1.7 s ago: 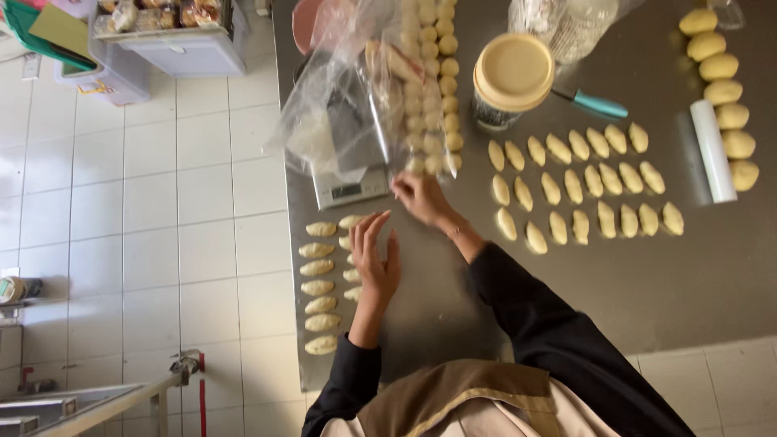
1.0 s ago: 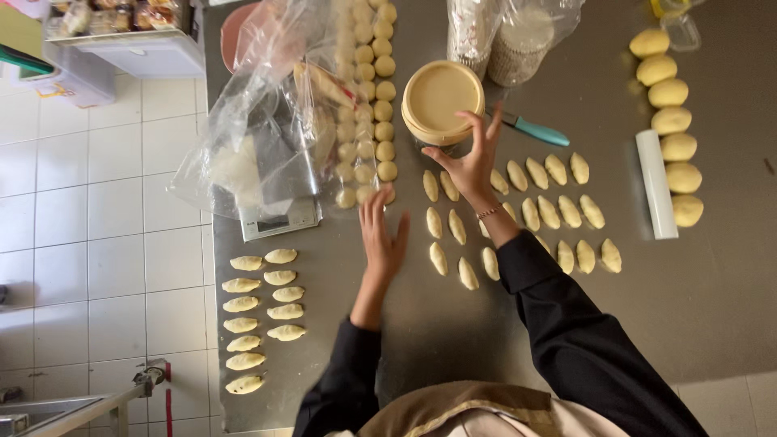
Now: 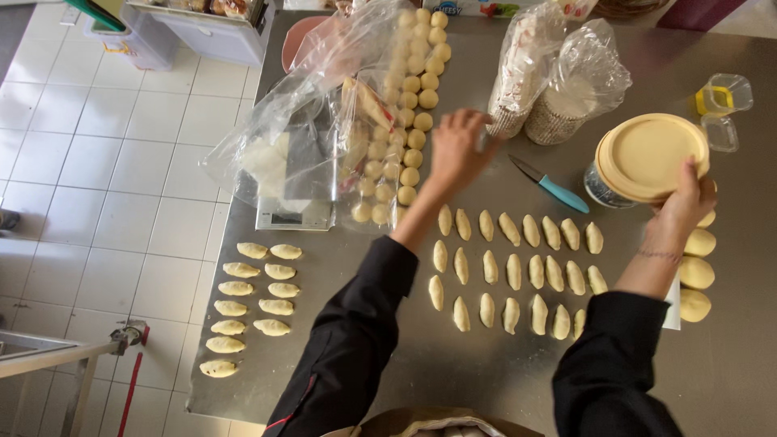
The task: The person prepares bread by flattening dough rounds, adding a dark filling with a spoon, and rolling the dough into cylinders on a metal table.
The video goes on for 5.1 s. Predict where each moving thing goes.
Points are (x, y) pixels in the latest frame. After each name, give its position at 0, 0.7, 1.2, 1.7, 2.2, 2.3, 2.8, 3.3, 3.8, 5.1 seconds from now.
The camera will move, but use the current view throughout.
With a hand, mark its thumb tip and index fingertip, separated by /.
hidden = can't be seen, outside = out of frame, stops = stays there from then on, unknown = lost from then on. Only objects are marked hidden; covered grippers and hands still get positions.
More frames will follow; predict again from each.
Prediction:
plastic tub with cream lid: (643, 160) (612, 166) stops
dough ball: hidden hidden hidden hidden (334, 286) (318, 257) (324, 240) stops
dough ball: hidden hidden (467, 2) (370, 290) (355, 296) (355, 293) (350, 232) (353, 249) (352, 242) (352, 242)
dough ball: hidden hidden hidden hidden hidden hidden hidden hidden (381, 259) (367, 243)
left hand: (503, 134)/(487, 120) (408, 80)/(395, 61) (405, 60)/(393, 40) (346, 275)/(347, 259) (331, 291)/(328, 280) (317, 271)/(310, 255) (347, 277)/(328, 244) (367, 280)/(361, 246) (348, 285)/(335, 251) (290, 277)/(278, 259)
right hand: (691, 159)/(683, 160) (466, 57)/(480, 47) (465, 2)/outside (347, 321)/(344, 299) (352, 308)/(354, 283) (354, 301)/(354, 286) (356, 244)/(346, 235) (365, 273)/(366, 254) (384, 265)/(387, 260) (400, 168)/(415, 173)

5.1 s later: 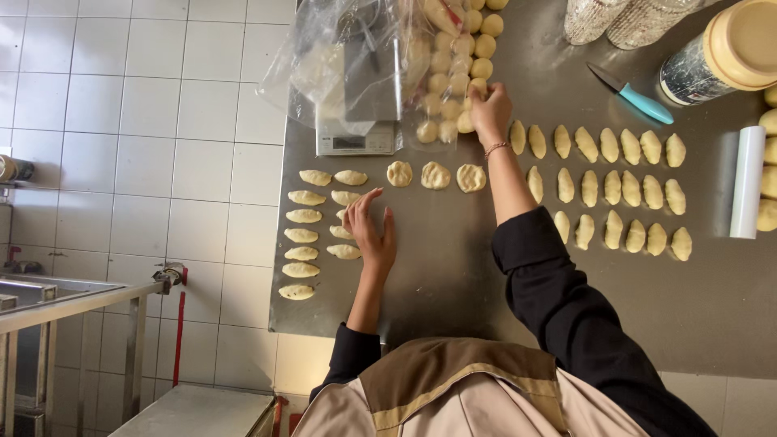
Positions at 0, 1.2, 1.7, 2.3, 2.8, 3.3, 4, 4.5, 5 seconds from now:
dough ball: hidden (388, 203) (399, 192) stops
dough ball: (477, 90) (423, 205) (423, 203) (436, 195) stops
dough ball: hidden hidden (481, 192) (466, 199) (474, 190) stops
dough ball: hidden hidden hidden hidden (488, 26) (408, 217) (432, 223) (431, 229) (437, 223)
dough ball: hidden hidden hidden hidden hidden hidden hidden (452, 230) (475, 203)
left hand: (387, 208)/(376, 190) (421, 245)/(396, 206) (446, 248)/(430, 202) (482, 250)/(471, 200) (441, 257)/(431, 226) (406, 250)/(398, 221) (424, 285)/(407, 238) (455, 287)/(441, 236) (453, 295)/(440, 242)
right hand: (474, 85)/(490, 90) (433, 217)/(425, 193) (477, 208)/(478, 191) (462, 226)/(477, 206) (489, 25)/(503, 28) (410, 245)/(410, 228) (452, 239)/(449, 228) (452, 256)/(456, 233) (484, 238)/(477, 218)

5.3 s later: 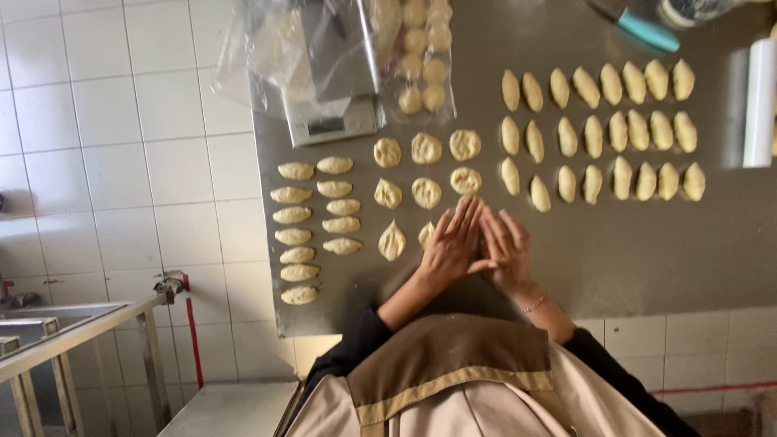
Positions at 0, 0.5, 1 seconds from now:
clump of dough balls: outside outside (492, 91)
left hand: (498, 265)/(477, 204) (447, 265)/(424, 239) (419, 255)/(400, 235)
right hand: (472, 251)/(483, 214) outside (494, 100)/(503, 91)

